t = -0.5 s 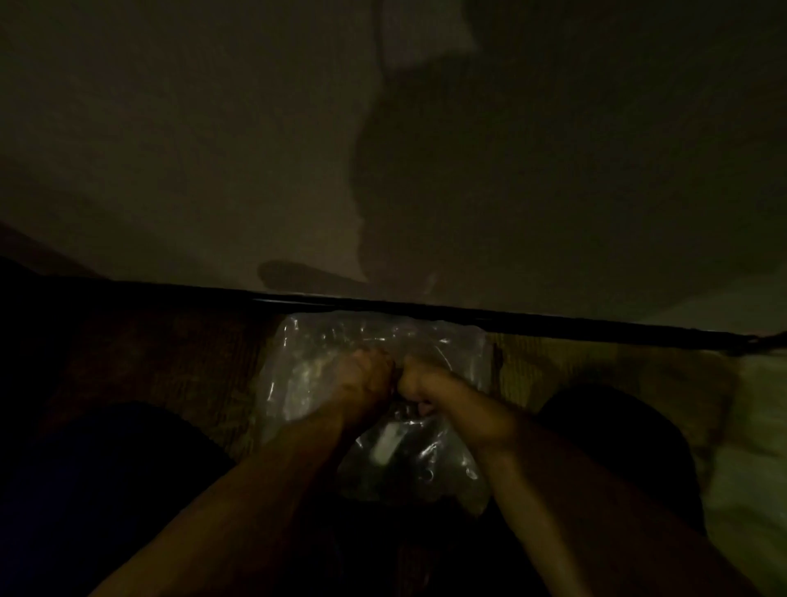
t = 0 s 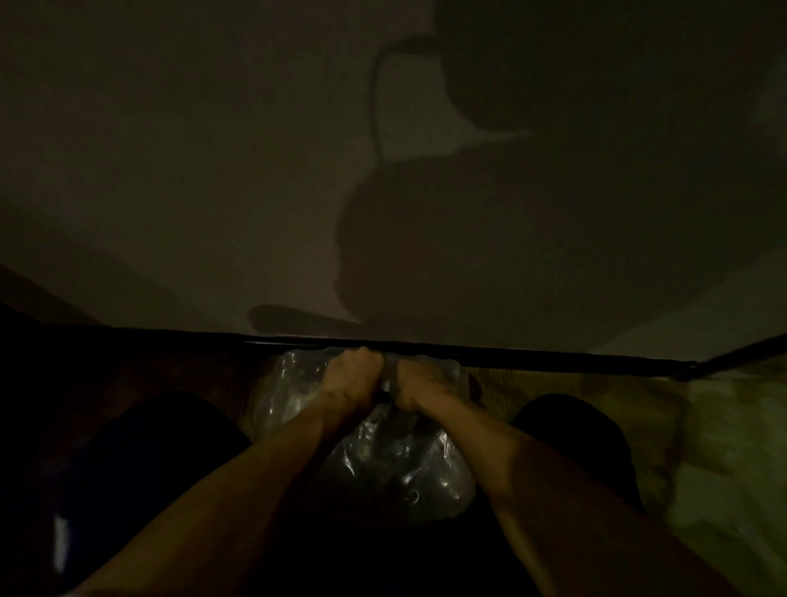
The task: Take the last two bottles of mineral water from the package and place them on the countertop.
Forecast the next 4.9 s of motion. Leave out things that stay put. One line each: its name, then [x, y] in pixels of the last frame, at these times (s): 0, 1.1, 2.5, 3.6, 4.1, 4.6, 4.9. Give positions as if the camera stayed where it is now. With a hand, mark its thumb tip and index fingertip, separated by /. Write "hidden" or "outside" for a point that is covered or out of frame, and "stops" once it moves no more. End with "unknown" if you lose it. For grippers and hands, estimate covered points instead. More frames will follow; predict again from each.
left hand: [371, 384]/[364, 372] [444, 248]/[403, 212] unknown
right hand: [390, 402]/[399, 377] [471, 261]/[482, 247] unknown

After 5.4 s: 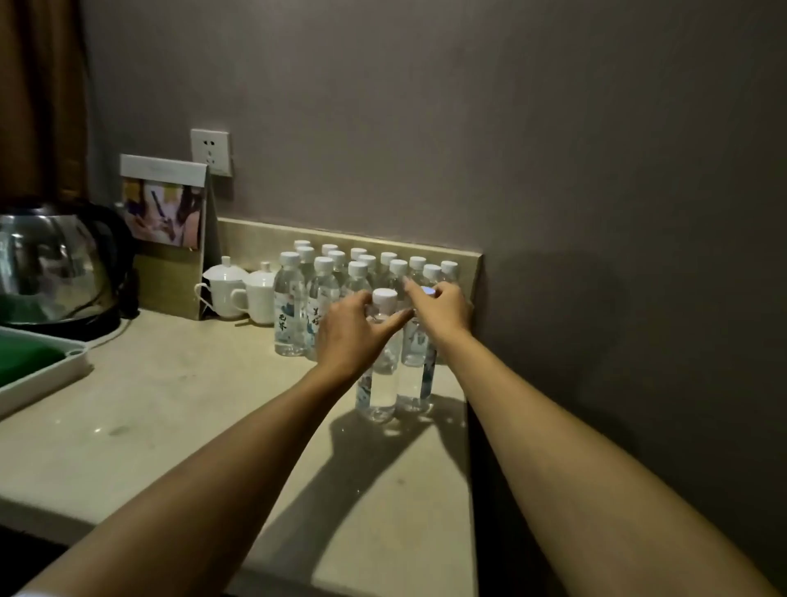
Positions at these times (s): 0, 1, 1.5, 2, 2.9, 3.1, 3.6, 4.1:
clear water bottle with white cap: [380, 362] [394, 346] [393, 340] [388, 322] [391, 313] stops
clear water bottle with bluish cap: [419, 354] [431, 341] [433, 338] [428, 325] [423, 317] stops
left hand: [412, 306]/[379, 305] [419, 357]/[379, 294] [401, 386]/[379, 360] [399, 359]/[371, 345] [396, 350]/[374, 349] [397, 349]/[374, 349] [395, 349]/[374, 352] [403, 351]/[379, 351]
right hand: [405, 275]/[417, 299] [418, 315]/[448, 298] [406, 379]/[437, 358] [411, 366]/[434, 350] [410, 354]/[434, 342] stops

